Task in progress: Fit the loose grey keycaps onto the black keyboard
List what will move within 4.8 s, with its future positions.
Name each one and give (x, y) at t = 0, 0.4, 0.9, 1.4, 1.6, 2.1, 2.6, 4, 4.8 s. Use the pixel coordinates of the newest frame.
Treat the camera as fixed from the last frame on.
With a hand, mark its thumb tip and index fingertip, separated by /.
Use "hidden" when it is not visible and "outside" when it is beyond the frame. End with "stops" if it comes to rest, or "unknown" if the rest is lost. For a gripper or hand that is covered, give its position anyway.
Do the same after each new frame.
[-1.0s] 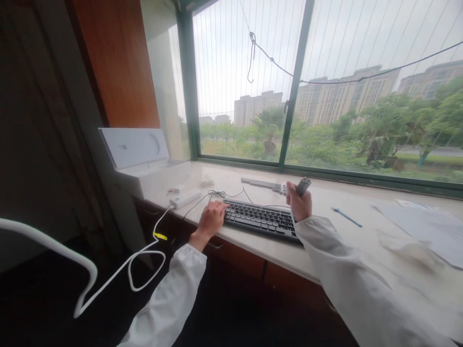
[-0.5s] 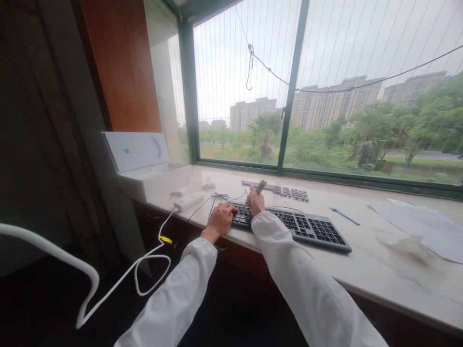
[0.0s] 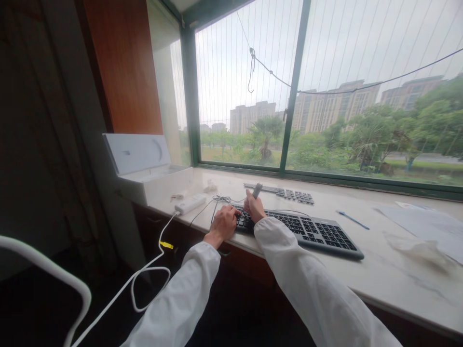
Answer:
dark grey keycap puller tool: (258, 191) (257, 191) (258, 192) (250, 191) (243, 193) (240, 196) (238, 199) (260, 190) (250, 192)
right hand: (245, 188)/(252, 200) (245, 188)/(251, 200) (248, 190)/(253, 200) (238, 191)/(243, 202) (234, 193)/(239, 205) (231, 197)/(238, 208) (229, 200)/(237, 209) (247, 188)/(252, 199) (238, 190)/(245, 203)

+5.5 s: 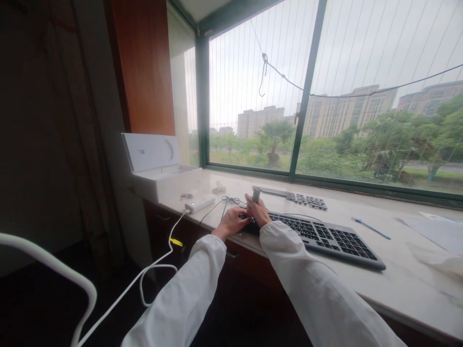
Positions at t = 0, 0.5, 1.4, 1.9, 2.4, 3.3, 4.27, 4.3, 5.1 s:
dark grey keycap puller tool: (256, 196) (256, 195) (255, 196) (256, 196) (254, 198) (250, 200) (251, 202) (249, 205) (253, 207)
left hand: (251, 220)/(251, 217) (252, 220)/(251, 217) (252, 220)/(251, 219) (252, 221)/(251, 218) (252, 221)/(252, 219) (252, 220)/(251, 219) (250, 220)/(249, 219) (250, 220)/(248, 218) (242, 209)/(243, 205)
right hand: (246, 195)/(251, 206) (246, 194)/(251, 205) (244, 196)/(250, 207) (244, 196)/(251, 208) (244, 197)/(251, 209) (241, 200)/(248, 210) (238, 204)/(244, 214) (237, 205)/(244, 215) (248, 206)/(249, 210)

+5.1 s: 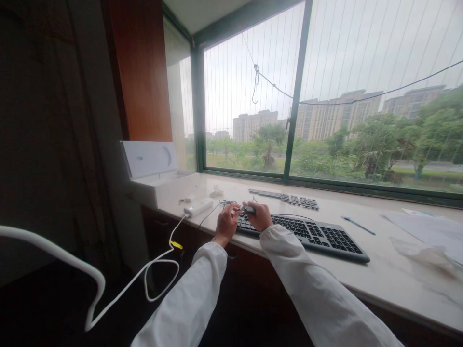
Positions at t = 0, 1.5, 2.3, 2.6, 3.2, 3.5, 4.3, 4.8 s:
dark grey keycap puller tool: (249, 209) (338, 218) (344, 221) stops
right hand: (244, 208)/(246, 212) (332, 216)/(332, 221) (339, 220)/(340, 223) (340, 221)/(342, 225) (340, 221)/(342, 226) (338, 220)/(339, 224) (336, 217)/(337, 220) (338, 219)/(341, 223)

